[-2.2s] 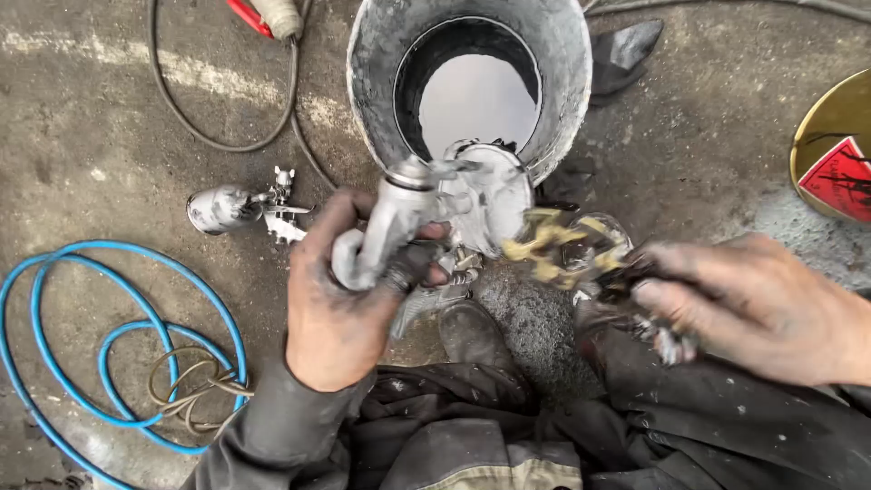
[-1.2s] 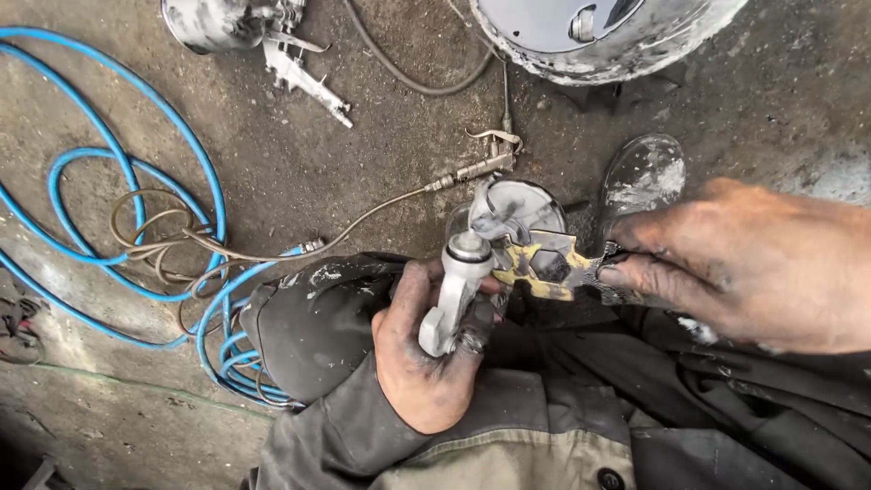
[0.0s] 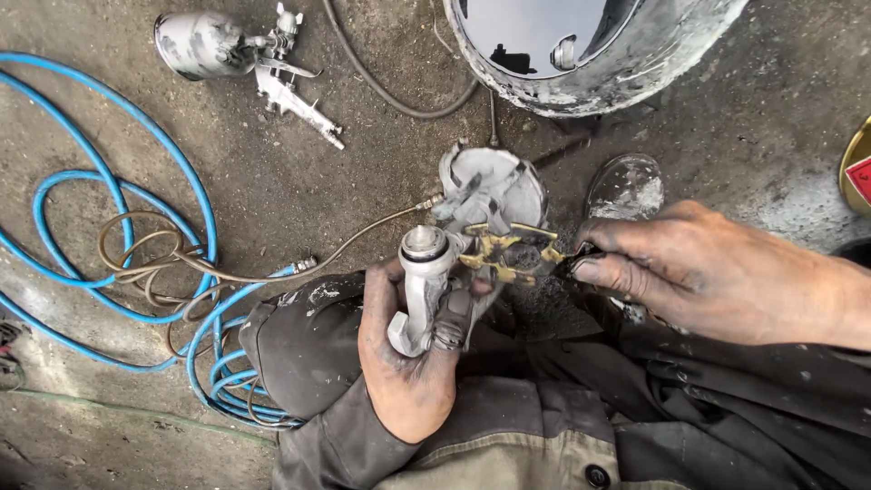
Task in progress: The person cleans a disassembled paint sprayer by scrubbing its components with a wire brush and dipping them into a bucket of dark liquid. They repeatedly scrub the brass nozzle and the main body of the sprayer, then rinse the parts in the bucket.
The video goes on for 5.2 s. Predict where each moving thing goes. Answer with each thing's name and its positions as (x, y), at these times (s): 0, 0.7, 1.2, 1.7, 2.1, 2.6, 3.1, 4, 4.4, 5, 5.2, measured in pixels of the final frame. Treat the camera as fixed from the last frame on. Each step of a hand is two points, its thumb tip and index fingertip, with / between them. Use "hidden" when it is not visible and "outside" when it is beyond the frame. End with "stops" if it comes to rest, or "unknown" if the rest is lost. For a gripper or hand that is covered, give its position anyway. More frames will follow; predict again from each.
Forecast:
paint-coated spray gun with cup lid and siphon tube: (442, 265) (420, 242) (420, 256) (433, 246) (436, 250) (422, 236) (421, 241) (430, 249) (451, 256) (443, 249) (444, 245)
flat brass-colored multi-wrench: (565, 261) (552, 237) (518, 209) (509, 202) (503, 201) (532, 178) (558, 186) (581, 262) (592, 258) (595, 245) (593, 248)
left hand: (465, 305)/(437, 259) (380, 270)/(391, 224) (402, 304)/(410, 243) (447, 306)/(418, 245) (430, 307)/(412, 248) (377, 284)/(393, 229) (367, 285)/(394, 236) (427, 304)/(405, 251) (447, 312)/(428, 251) (436, 304)/(420, 256) (430, 295)/(421, 245)
right hand: (593, 277)/(605, 294) (618, 281)/(570, 235) (540, 269)/(545, 202) (521, 261)/(518, 200) (520, 271)/(501, 222) (563, 233)/(521, 170) (587, 253)/(579, 169) (644, 301)/(630, 251) (659, 285)/(644, 239) (662, 276)/(646, 229) (651, 279)/(631, 235)

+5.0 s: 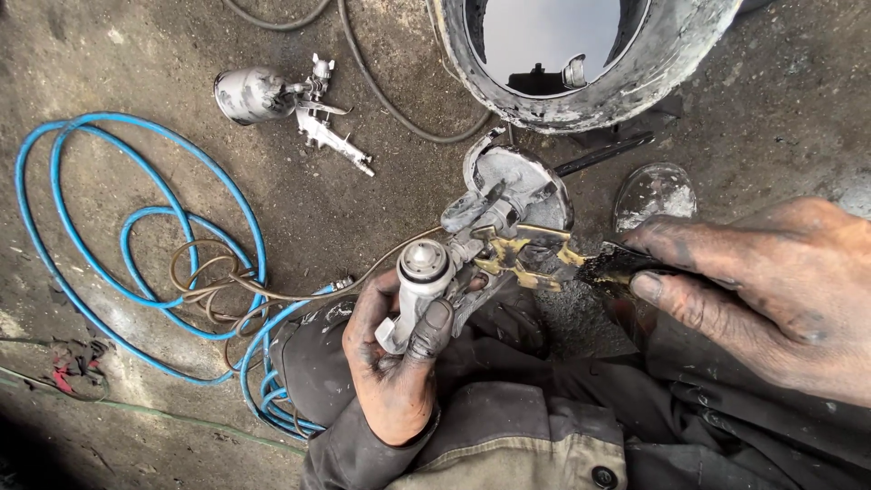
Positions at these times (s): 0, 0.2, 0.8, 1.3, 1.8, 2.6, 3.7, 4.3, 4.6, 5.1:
paint-coated spray gun with cup lid and siphon tube: (449, 269) (448, 266) (446, 268) (437, 267) (428, 274) (428, 277) (434, 280) (449, 276) (471, 268) (466, 276)
flat brass-colored multi-wrench: (592, 265) (590, 268) (600, 275) (606, 278) (615, 273) (594, 272) (578, 273) (591, 265) (599, 263) (589, 288)
left hand: (443, 320)/(429, 275) (434, 311)/(428, 266) (420, 303)/(420, 262) (393, 291)/(410, 241) (378, 297)/(396, 246) (390, 300)/(406, 249) (435, 322)/(422, 277) (461, 321)/(434, 273) (481, 326)/(461, 260) (474, 334)/(460, 264)
right hand: (657, 295)/(641, 249) (646, 298)/(627, 255) (665, 310)/(645, 260) (669, 316)/(645, 257) (688, 329)/(650, 259) (660, 330)/(623, 262) (634, 306)/(606, 257) (649, 287)/(631, 240) (654, 295)/(638, 250) (641, 326)/(626, 272)

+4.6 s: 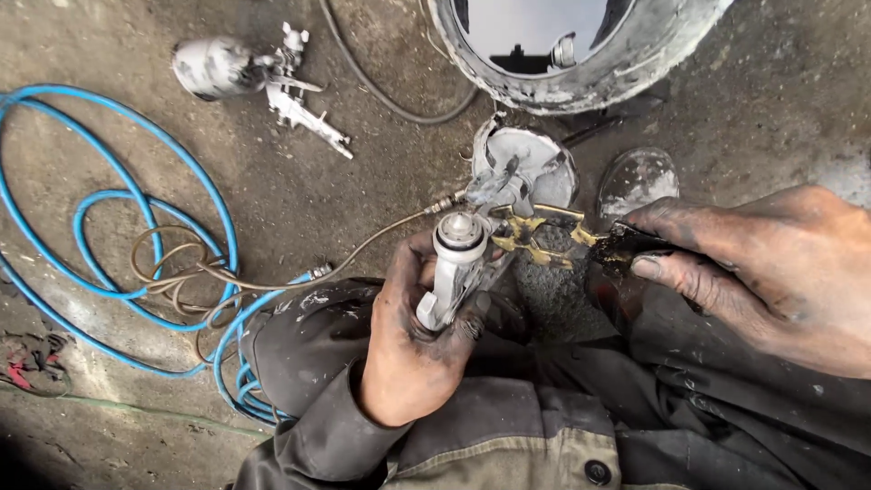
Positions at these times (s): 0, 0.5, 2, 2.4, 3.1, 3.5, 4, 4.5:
paint-coated spray gun with cup lid and siphon tube: (470, 248) (464, 256) (443, 275) (449, 280) (463, 287) (478, 300) (496, 308) (488, 301)
flat brass-colored multi-wrench: (602, 242) (588, 269) (621, 273) (590, 270) (584, 239) (588, 242) (595, 270) (591, 322)
left hand: (480, 308)/(460, 239) (472, 317)/(458, 243) (441, 336)/(436, 258) (460, 334)/(448, 267) (465, 343)/(460, 271) (479, 357)/(483, 284) (492, 357)/(485, 292) (483, 344)/(484, 286)
right hand: (659, 275)/(642, 228) (642, 307)/(627, 252) (680, 303)/(648, 265) (652, 296)/(624, 252) (616, 247)/(598, 202) (606, 230)/(581, 191) (616, 290)/(600, 244) (618, 351)/(630, 333)

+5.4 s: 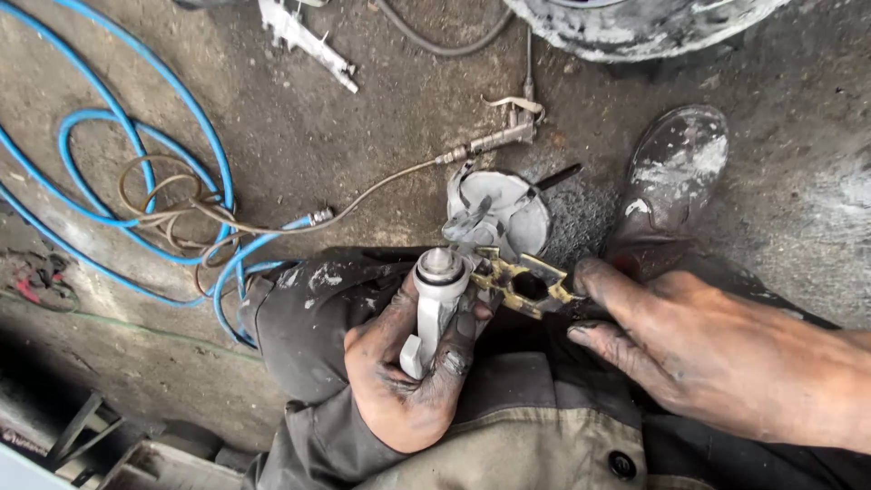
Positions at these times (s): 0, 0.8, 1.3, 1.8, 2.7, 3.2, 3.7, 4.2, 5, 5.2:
paint-coated spray gun with cup lid and siphon tube: (452, 279) (451, 278) (464, 277) (468, 273) stops
flat brass-colored multi-wrench: (578, 302) (616, 271) (598, 277) (597, 274) (600, 269) (617, 300) (606, 281) (586, 277) (575, 275) (575, 272)
left hand: (453, 339)/(443, 264) (454, 332)/(443, 265) (481, 327)/(456, 260) (477, 316)/(454, 245) (482, 310)/(463, 239) (484, 314)/(466, 240) (487, 317)/(472, 236) (486, 319)/(464, 237) (478, 305)/(463, 246) (483, 313)/(467, 246)
right hand: (593, 345)/(599, 309) (651, 311)/(646, 250) (630, 316)/(640, 279) (628, 323)/(635, 276) (629, 319)/(646, 274) (652, 349)/(647, 277) (637, 324)/(644, 278) (623, 315)/(632, 283) (596, 317)/(592, 282) (613, 305)/(600, 269)

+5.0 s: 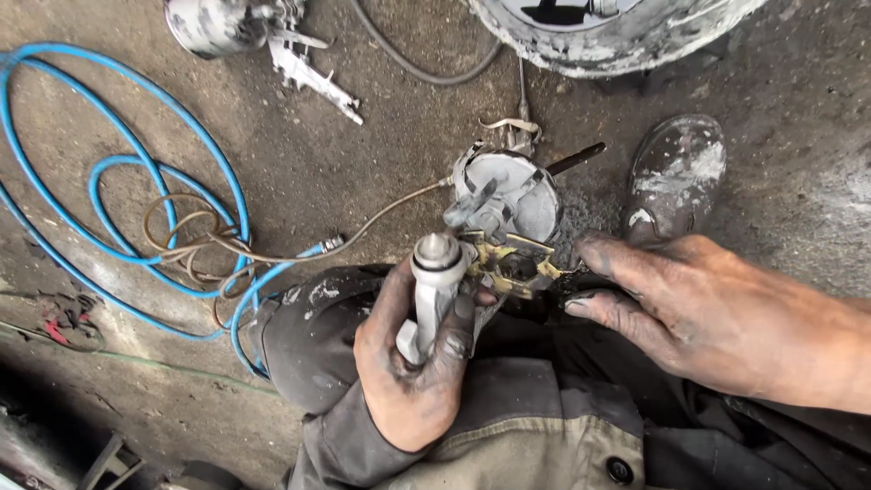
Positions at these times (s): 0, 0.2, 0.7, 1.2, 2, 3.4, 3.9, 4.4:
paint-coated spray gun with cup lid and siphon tube: (453, 269) (457, 272) (471, 276) (482, 293) (469, 275) (454, 274) (457, 271) (465, 269)
flat brass-colored multi-wrench: (565, 276) (566, 273) (577, 276) (592, 299) (576, 291) (603, 294) (591, 294) (578, 280)
left hand: (467, 308)/(449, 253) (472, 317)/(454, 253) (488, 360)/(457, 244) (496, 376)/(472, 269) (469, 349)/(454, 258) (462, 354)/(430, 260) (465, 351)/(434, 257) (462, 354)/(441, 255)
right hand: (587, 316)/(583, 282) (604, 303)/(590, 269) (616, 302)/(609, 270) (621, 326)/(635, 344) (596, 318)/(623, 355) (623, 315)/(701, 360) (620, 322)/(683, 364) (602, 301)/(649, 337)

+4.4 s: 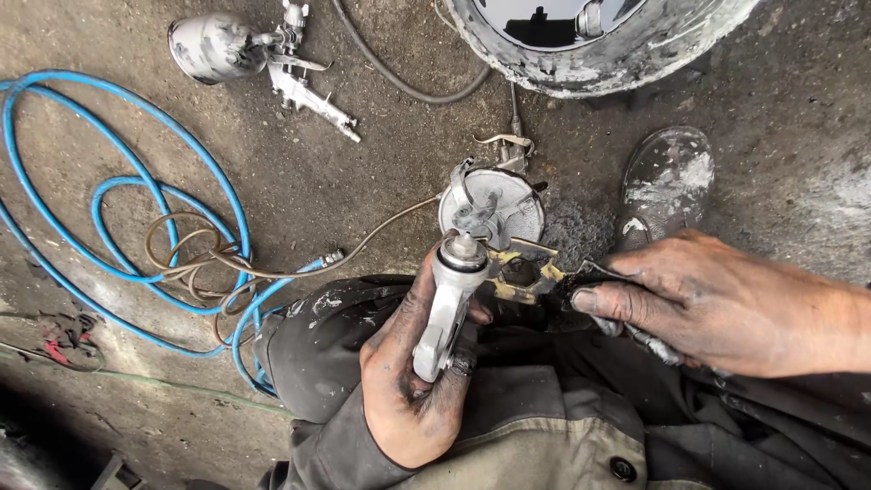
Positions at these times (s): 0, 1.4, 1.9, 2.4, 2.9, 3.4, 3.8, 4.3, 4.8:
paint-coated spray gun with cup lid and siphon tube: (463, 269) (469, 281) (420, 252) (363, 196) (395, 152) (546, 76) (537, 61) (507, 51) (480, 62)
flat brass-colored multi-wrench: (572, 283) (560, 290) (534, 260) (676, 189) (782, 52) (819, 79) outside stops
left hand: (460, 352)/(441, 256) (453, 364)/(453, 270) (439, 328)/(399, 238) (377, 290)/(329, 209) (307, 181)/(337, 180) (525, 186)/(543, 16) (521, 162)/outside (499, 152)/outside (445, 142)/outside
right hand: (595, 303)/(641, 338) (571, 314)/(621, 329) (548, 293)/(593, 318) (727, 230)/(668, 200) (782, 89)/(825, 34) (630, 61)/outside (634, 53)/outside (556, 64)/outside outside

